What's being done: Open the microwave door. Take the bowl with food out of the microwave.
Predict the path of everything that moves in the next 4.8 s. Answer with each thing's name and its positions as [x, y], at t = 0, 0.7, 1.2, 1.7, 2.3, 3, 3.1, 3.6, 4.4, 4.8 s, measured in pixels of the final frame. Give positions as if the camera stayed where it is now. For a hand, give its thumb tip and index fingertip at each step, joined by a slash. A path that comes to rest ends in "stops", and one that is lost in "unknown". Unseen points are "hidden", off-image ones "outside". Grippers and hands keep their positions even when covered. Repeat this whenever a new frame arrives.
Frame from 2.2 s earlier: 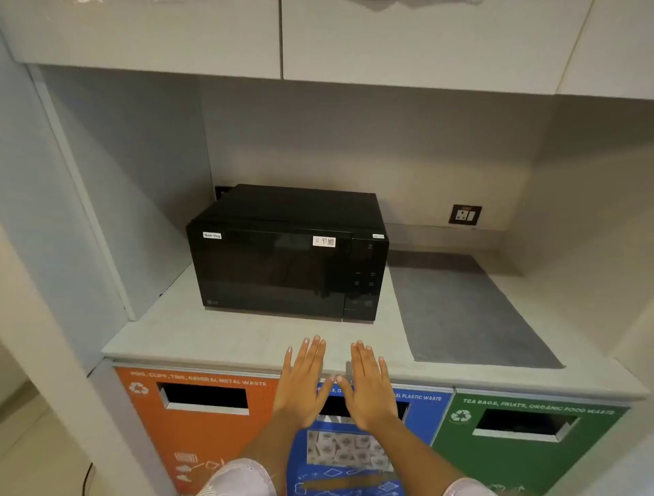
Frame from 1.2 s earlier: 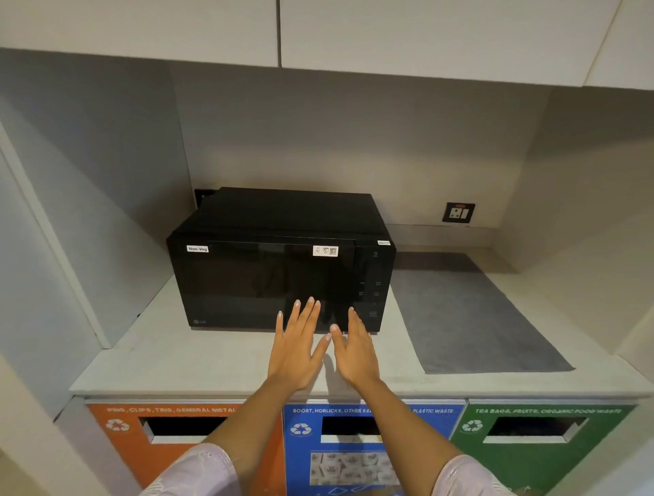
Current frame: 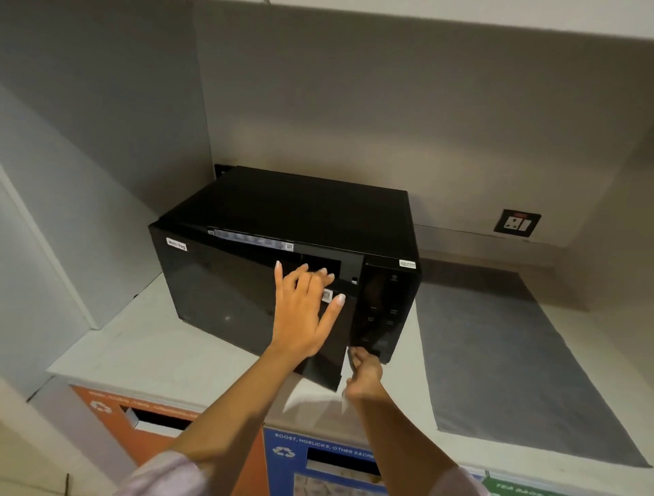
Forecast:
black microwave door: [250, 304] [119, 399] [40, 379] [18, 394] [113, 330] stops
glass bowl of orange food: hidden [274, 265] [274, 265] [274, 265] [274, 265] [280, 263] [281, 263] [271, 274] [315, 370] [399, 391]
left hand: [338, 292]/[331, 280] [194, 328]/[153, 256] [111, 327]/[95, 258] [157, 328]/[156, 282] [256, 291]/[240, 272] [268, 256]/[268, 254] [268, 256]/[269, 254] [254, 272]/[255, 262] [301, 375]/[292, 365] [383, 400]/[374, 382]
right hand: [354, 352]/[349, 349] [187, 326]/[177, 306] [108, 343]/[108, 321] [145, 346]/[141, 328] [283, 290]/[284, 277] [295, 261]/[294, 257] [295, 261]/[294, 258] [289, 273]/[287, 269] [334, 375]/[338, 366] [424, 402]/[431, 389]

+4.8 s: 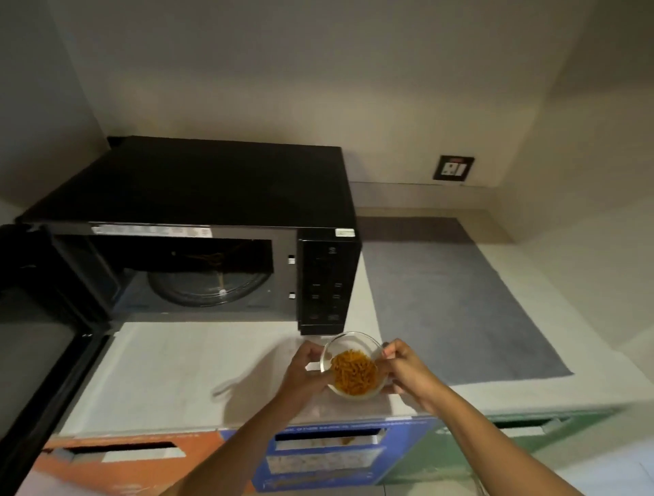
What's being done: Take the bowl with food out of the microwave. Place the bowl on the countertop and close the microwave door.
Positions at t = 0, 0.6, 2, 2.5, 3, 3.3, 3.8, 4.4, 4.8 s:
black microwave door: [36, 343] [36, 343] [36, 343] [36, 343] [36, 343] outside [14, 429] [159, 313] [151, 300]
glass bowl of orange food: [354, 366] [439, 295] hidden [445, 291] stops
left hand: [339, 377]/[327, 360] [419, 300]/[416, 285] [444, 274]/[432, 233] [321, 229]/[288, 160] [90, 249]/[17, 204] [51, 280]/outside [110, 272]/[33, 259] [174, 220]/[149, 194] [195, 256]/[185, 200]
right hand: [380, 369]/[385, 355] [456, 304]/[463, 295] [436, 250]/[442, 229] [297, 194]/[296, 149] [161, 232]/[157, 191] [158, 243]/[157, 206] [156, 239]/[159, 207] [171, 242]/[180, 207] [201, 260]/[197, 203]

